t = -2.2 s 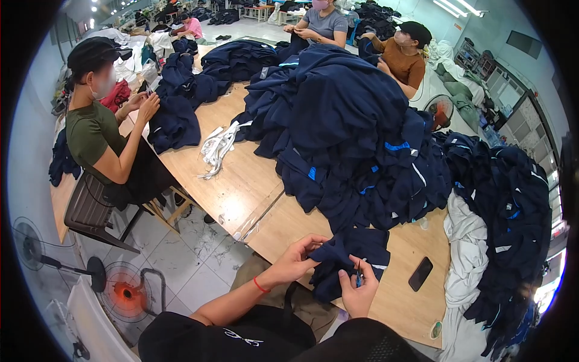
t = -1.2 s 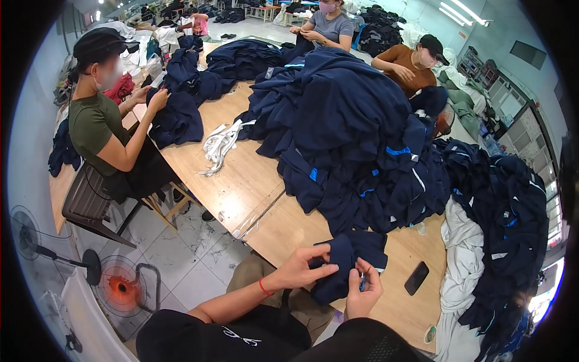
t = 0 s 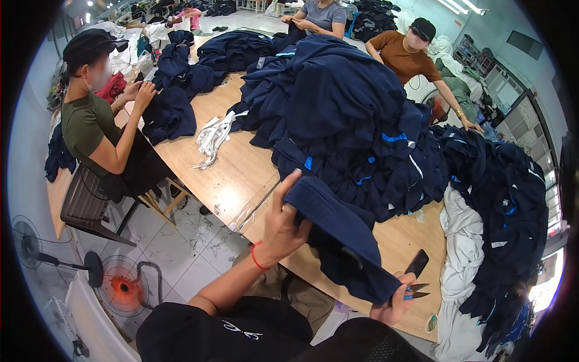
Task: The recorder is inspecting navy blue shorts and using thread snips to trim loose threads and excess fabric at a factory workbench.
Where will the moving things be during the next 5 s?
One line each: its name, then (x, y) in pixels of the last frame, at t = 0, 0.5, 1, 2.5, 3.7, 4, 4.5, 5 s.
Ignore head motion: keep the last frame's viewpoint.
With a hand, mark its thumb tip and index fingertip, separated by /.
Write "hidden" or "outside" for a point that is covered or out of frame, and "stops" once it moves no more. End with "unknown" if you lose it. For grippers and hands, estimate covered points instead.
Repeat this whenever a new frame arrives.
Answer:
navy blue shorts: (344, 240) (321, 241) (333, 250) (319, 249) (326, 242) (324, 241) (324, 243) (319, 237)
blue thread snips: (413, 291) (388, 280) (398, 281) (423, 293) (353, 283) (328, 283) (362, 280) (329, 277)
left hand: (309, 213)/(308, 187) (292, 264)/(295, 241) (262, 235)/(265, 229) (248, 212)/(247, 220) (312, 257)/(313, 259) (313, 262)/(316, 261) (311, 257)/(316, 258) (317, 264)/(318, 264)
right hand: (403, 284)/(397, 286) (377, 270)/(385, 272) (396, 272)/(394, 274) (422, 292)/(417, 284) (342, 268)/(346, 261) (324, 272)/(326, 259) (352, 266)/(349, 268) (327, 263)/(328, 260)

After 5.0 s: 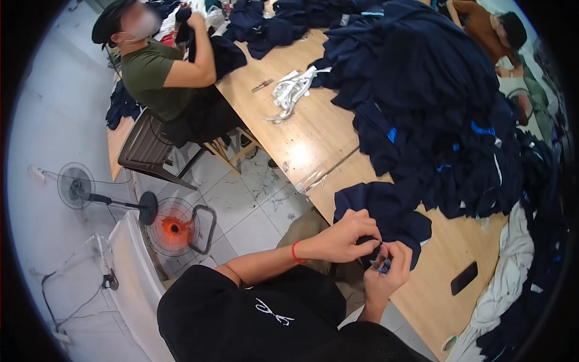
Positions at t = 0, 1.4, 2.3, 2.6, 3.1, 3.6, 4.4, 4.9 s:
navy blue shorts: (385, 215) (389, 223) (386, 224) (388, 224) (385, 239) (384, 238) (386, 228) (385, 224)
blue thread snips: (383, 262) (390, 269) (402, 272) (392, 279) (391, 297) (392, 300) (408, 275) (443, 245)
left hand: (375, 245)/(376, 245) (370, 236)/(373, 242) (372, 235)/(372, 245) (361, 259)/(373, 252) (351, 246)/(357, 243) (353, 246)/(358, 243) (369, 234)/(375, 227) (383, 243)/(390, 239)
right hand: (386, 246)/(388, 243) (379, 259)/(390, 258) (389, 260)/(414, 237) (373, 266)/(386, 263) (392, 277)/(399, 280) (394, 280)/(403, 282) (393, 260)/(404, 259) (403, 258)/(423, 238)

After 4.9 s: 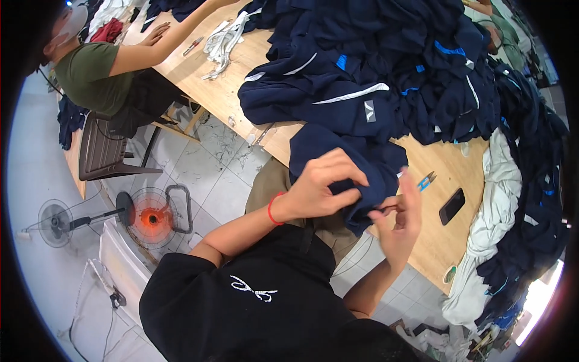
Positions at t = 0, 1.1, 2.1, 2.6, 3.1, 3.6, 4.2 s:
navy blue shorts: (353, 167) (315, 184) (309, 187) (329, 179) (337, 185) (320, 162) (333, 181)
white fabric strip: hidden hidden (245, 68) (383, 108) (412, 150) (346, 160) (349, 154)
left hand: (354, 189)/(362, 184) (301, 147)/(292, 130) (293, 150)/(290, 134) (294, 145)/(290, 132) (355, 161)/(362, 159) (358, 170)/(368, 173) (351, 157)/(349, 152)
right hand: (381, 202)/(400, 179) (243, 60)/(232, 50) (247, 76)/(246, 72) (419, 108)/(418, 113) (417, 159)/(408, 162) (345, 170)/(373, 144) (336, 193)/(336, 188)

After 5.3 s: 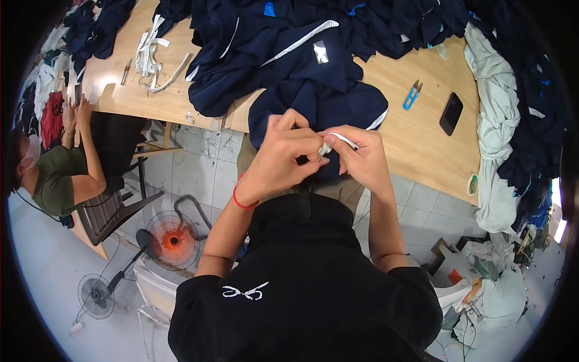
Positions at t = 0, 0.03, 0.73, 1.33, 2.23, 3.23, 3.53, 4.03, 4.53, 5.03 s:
navy blue shorts: (321, 110) (321, 109) (318, 110) (319, 116) (355, 107) (360, 121) (353, 118) (350, 120) (339, 113) (343, 125)
white fabric strip: (333, 141) (333, 141) (306, 144) (306, 146) (349, 150) (295, 166) (276, 156) (301, 132) (307, 128) (284, 122)
left hand: (321, 161)/(312, 156) (319, 162)/(312, 157) (303, 143)/(300, 152) (278, 130)/(278, 144) (311, 158)/(320, 140) (291, 168)/(291, 170) (291, 160)/(285, 160) (291, 151)/(297, 144) (302, 145)/(304, 136) (292, 133)/(297, 108)
right hand: (328, 136)/(322, 137) (327, 137)/(321, 138) (313, 158)/(314, 124) (345, 151)/(340, 166) (355, 168)/(368, 162) (279, 154)/(290, 135) (275, 130)/(284, 131) (298, 113)/(303, 117) (303, 115)/(305, 112) (308, 137)/(311, 106)

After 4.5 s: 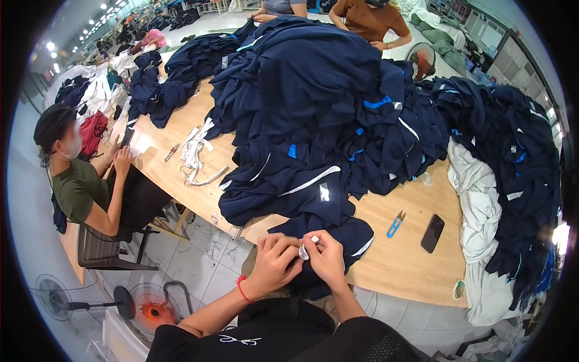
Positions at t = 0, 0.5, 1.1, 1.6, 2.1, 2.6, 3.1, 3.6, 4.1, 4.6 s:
navy blue shorts: (330, 240) (331, 248) (316, 236) (307, 251) (302, 259) (354, 232) (177, 249) hidden (29, 230) hidden
white fabric strip: (305, 249) (289, 241) (291, 249) (300, 253) (292, 246) (450, 194) (207, 278) hidden hidden hidden
left hand: (299, 260)/(301, 254) (293, 249)/(300, 233) (286, 241)/(284, 242) (294, 245)/(289, 243) (289, 234)/(283, 241) (323, 291)/(336, 247) (182, 261)/(176, 243) unknown
right hand: (303, 239)/(305, 237) (304, 255)/(309, 232) (306, 256)/(307, 254) (312, 262)/(313, 258) (304, 268)/(313, 238) (334, 230)/(349, 194) (231, 273)/(196, 257) (275, 169)/(264, 144) (368, 195)/(361, 182) (373, 231)/(373, 221)

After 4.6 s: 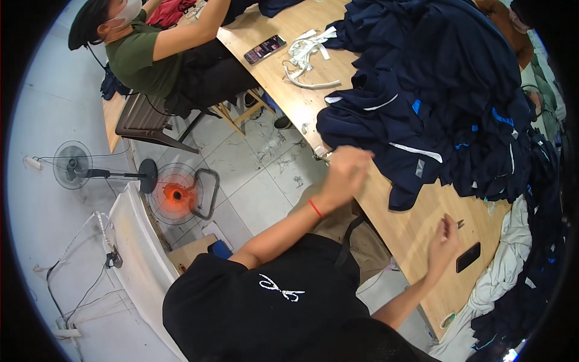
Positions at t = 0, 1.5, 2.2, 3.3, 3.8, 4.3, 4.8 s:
navy shorts with white stripe: (389, 145) (402, 197) (390, 192) (403, 194) (401, 188) (404, 193) (403, 193)
left hand: (366, 167)/(369, 157) (360, 175)/(371, 170) (361, 191)/(365, 177) (355, 166)/(353, 143) (360, 179)/(368, 160) (360, 165)/(362, 155) (352, 155)/(342, 135)
right hand: (443, 223)/(447, 215) (404, 235)/(419, 223) (451, 209)/(455, 206) (418, 245)/(432, 240) (416, 234)/(423, 223) (427, 242)/(435, 235) (455, 259)/(464, 251)

